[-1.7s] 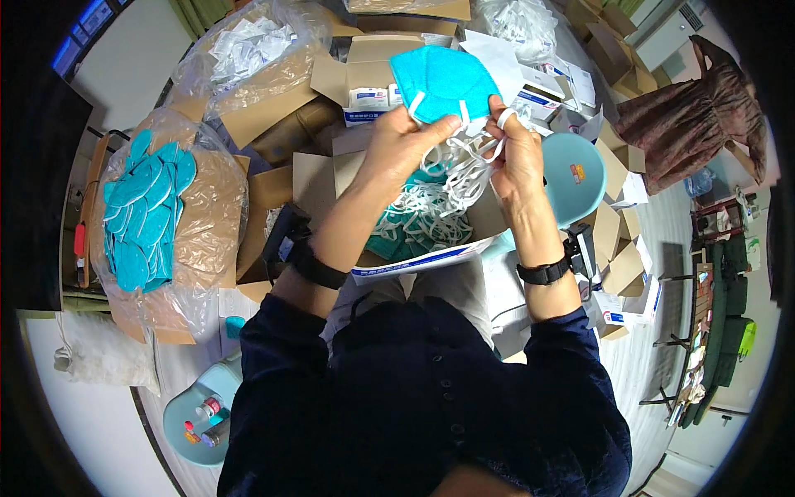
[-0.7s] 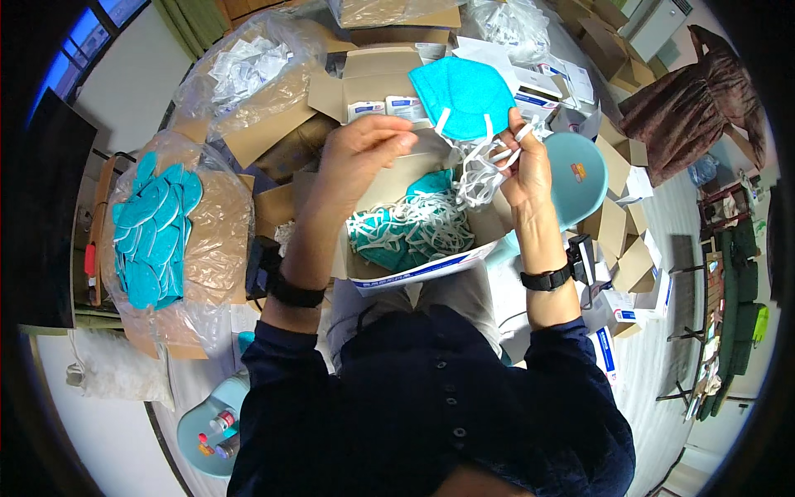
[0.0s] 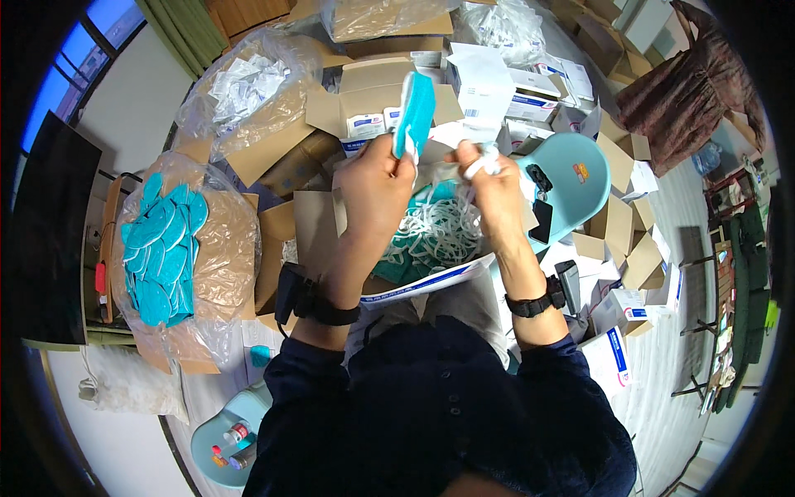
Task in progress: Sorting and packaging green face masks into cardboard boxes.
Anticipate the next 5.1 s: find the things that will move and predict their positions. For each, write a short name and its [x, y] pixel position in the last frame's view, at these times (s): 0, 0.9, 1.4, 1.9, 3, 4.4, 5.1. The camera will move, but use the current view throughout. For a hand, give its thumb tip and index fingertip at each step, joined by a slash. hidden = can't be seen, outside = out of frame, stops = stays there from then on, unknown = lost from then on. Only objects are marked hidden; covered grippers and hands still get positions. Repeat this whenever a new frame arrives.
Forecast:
teal folded face mask: [415, 114] [417, 129] [408, 132] [434, 158] [393, 224] hidden hidden
bunch of white elastic straps: [475, 180] [423, 215] [452, 203] [427, 237] hidden [390, 218] [365, 187]
left hand: [413, 153]/[408, 154] [406, 167]/[401, 166] [400, 163]/[401, 165] [394, 167]/[403, 175] [376, 190]/[382, 193] [220, 169]/[225, 137] [377, 198]/[343, 148]
right hand: [454, 147]/[447, 158] [428, 158]/[421, 175] [453, 175]/[447, 171] [437, 164]/[428, 162] [405, 201]/[397, 187] [388, 164]/[392, 175] [377, 168]/[356, 161]

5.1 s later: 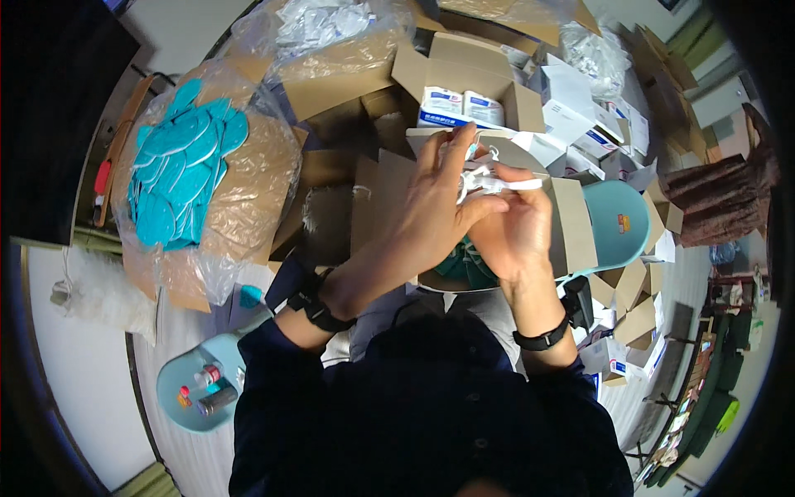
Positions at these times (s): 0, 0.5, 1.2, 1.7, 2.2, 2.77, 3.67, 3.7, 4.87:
bunch of white elastic straps: [484, 181] [367, 127] [276, 157] hidden hidden hidden hidden hidden hidden
tangled clump of white elastic straps: [496, 237] [496, 237] [496, 237] [486, 243] [522, 210] [531, 164] [526, 189] [523, 184] [333, 218]
left hand: [489, 197]/[476, 129] [337, 117]/[360, 89] [263, 137]/[269, 124] [355, 177]/[343, 150] [502, 224]/[518, 137] [529, 167]/[545, 150] [521, 191]/[526, 166] [517, 186]/[523, 166] [326, 221]/[313, 193]
right hand: [508, 169]/[482, 150] [546, 209]/[518, 177] [544, 212]/[539, 209] [473, 224]/[496, 216] [524, 205]/[516, 190] [525, 233]/[525, 182] [604, 180]/[543, 167] [604, 181]/[542, 168] [518, 206]/[513, 204]

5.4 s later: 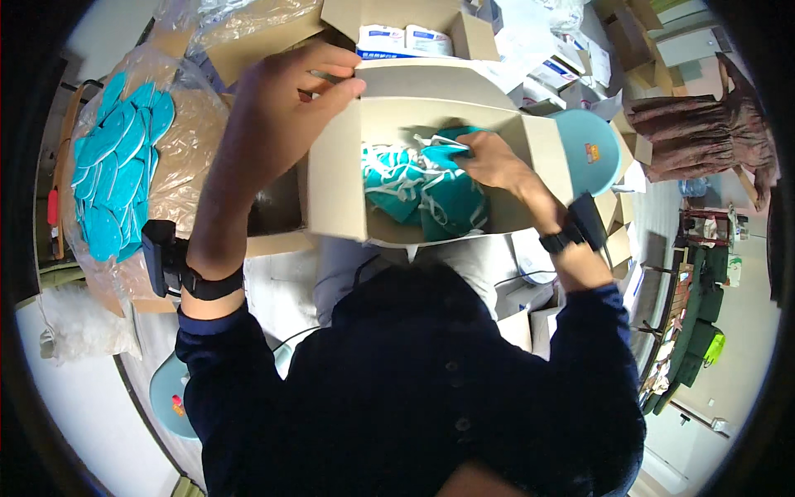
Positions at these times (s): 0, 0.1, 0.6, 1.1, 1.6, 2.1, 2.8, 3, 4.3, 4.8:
teal face mask with white straps: [450, 149] [468, 148] [491, 127] [551, 102] [557, 88] [546, 92] [565, 100] [508, 137] [500, 158] [518, 165]
left hand: [360, 93]/[355, 66] [404, 105]/[396, 77] [486, 93]/[485, 80] [525, 115]/[515, 101] [541, 156]/[539, 145] [513, 155]/[509, 168] [445, 133]/[441, 163] [475, 140]/[465, 169] [486, 172]/[481, 204] [475, 162]/[485, 165]
right hand: [456, 167]/[458, 156] [473, 157]/[469, 145] [517, 186]/[523, 141] [581, 111]/[570, 97] [585, 93]/[572, 85] [565, 93]/[555, 90] [567, 99]/[558, 98] [536, 109]/[558, 86] [566, 84]/[571, 88] [592, 101]/[575, 129]

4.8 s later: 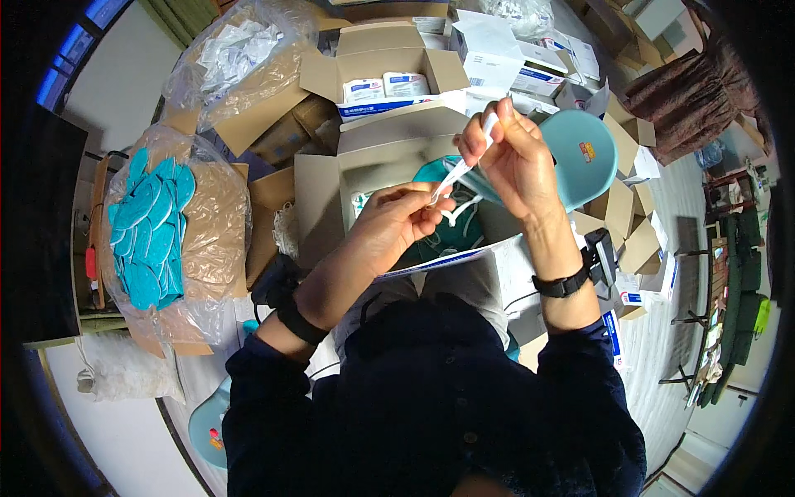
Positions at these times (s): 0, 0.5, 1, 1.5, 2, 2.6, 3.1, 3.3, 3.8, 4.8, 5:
teal face mask with white straps: [470, 183] hidden hidden hidden [502, 185] [496, 183] [496, 203] hidden hidden hidden [499, 180]
teal face mask with white straps: hidden hidden hidden [467, 156] [457, 108] [450, 95] [431, 141] [412, 182] [435, 195] [451, 184] [457, 165]
left hand: [429, 190]/[443, 190] [417, 165]/[414, 175] [432, 184]/[427, 177] [442, 144]/[433, 133] [417, 128]/[407, 125] [449, 154]/[443, 153] [378, 127]/[392, 144] [404, 127]/[416, 151] [428, 145]/[430, 179] [438, 194]/[434, 222] [415, 212]/[416, 240]
right hand: [513, 99]/[502, 132] [476, 170]/[479, 181] [461, 194]/[459, 189] [488, 166]/[497, 153] [495, 116]/[492, 143] [493, 97]/[493, 128] [473, 133]/[487, 137] [448, 151]/[447, 109] [445, 150]/[435, 153] [495, 129]/[499, 122] [511, 115]/[515, 107]

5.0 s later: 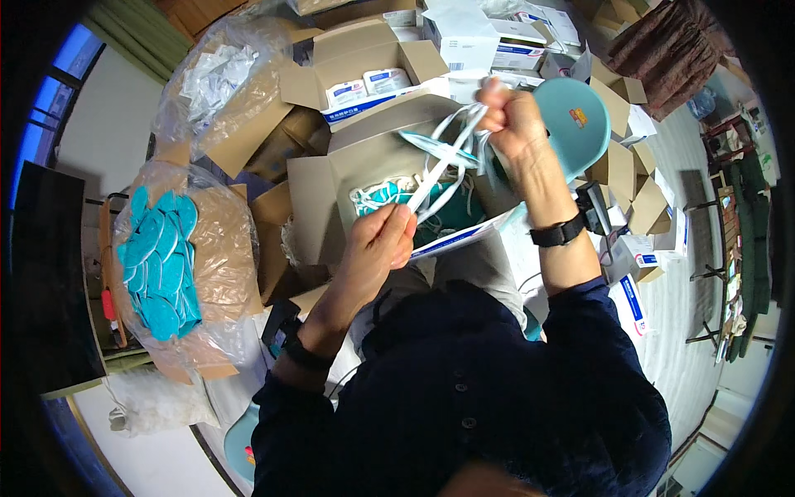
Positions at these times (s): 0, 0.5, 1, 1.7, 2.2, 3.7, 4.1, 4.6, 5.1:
teal face mask with white straps: [487, 159] [481, 176] [475, 195] hidden hidden hidden hidden hidden [487, 171]
teal face mask with white straps: [441, 150] [424, 179] [414, 175] [422, 154] [417, 189] hidden hidden hidden hidden
teal face mask with white straps: hidden hidden hidden hidden hidden [450, 130] [454, 137] [446, 148] [429, 184]
left hand: [406, 204]/[412, 231] [383, 158]/[402, 179] [444, 195]/[445, 217] [264, 226]/[270, 221] [283, 129]/[292, 139] [421, 166]/[414, 168] [404, 155]/[402, 141] [312, 160]/[345, 162] [390, 131]/[419, 145]
right hand: [488, 92]/[490, 83] [435, 110]/[436, 119] [474, 101]/[475, 96] [475, 118]/[468, 122] [466, 157]/[458, 162] [457, 128]/[455, 125] [459, 130]/[455, 126] [452, 139]/[453, 133] [461, 154]/[476, 121]

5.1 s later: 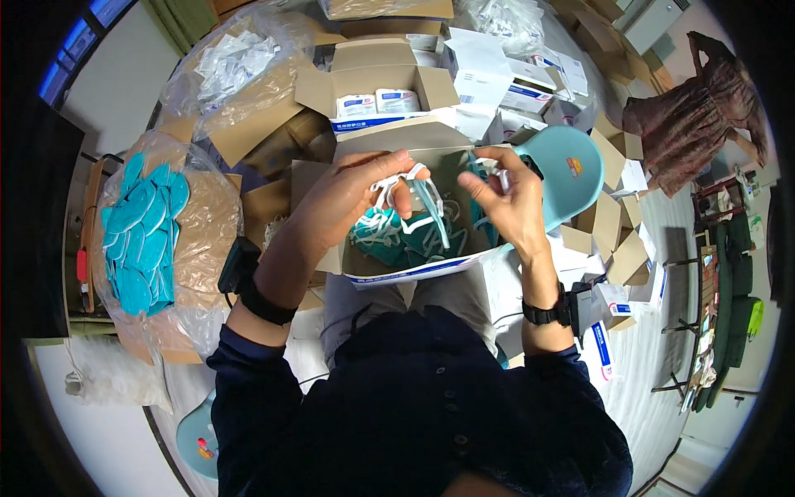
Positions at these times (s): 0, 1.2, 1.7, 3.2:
teal face mask with white straps: [429, 209] [452, 192] [437, 185] [505, 187]
left hand: [402, 152]/[425, 171] [417, 220]/[408, 248] [395, 199]/[404, 209] [411, 211]/[412, 205]
right hand: [461, 185]/[480, 156] [486, 131]/[484, 124] [483, 111]/[469, 112] [557, 131]/[537, 139]

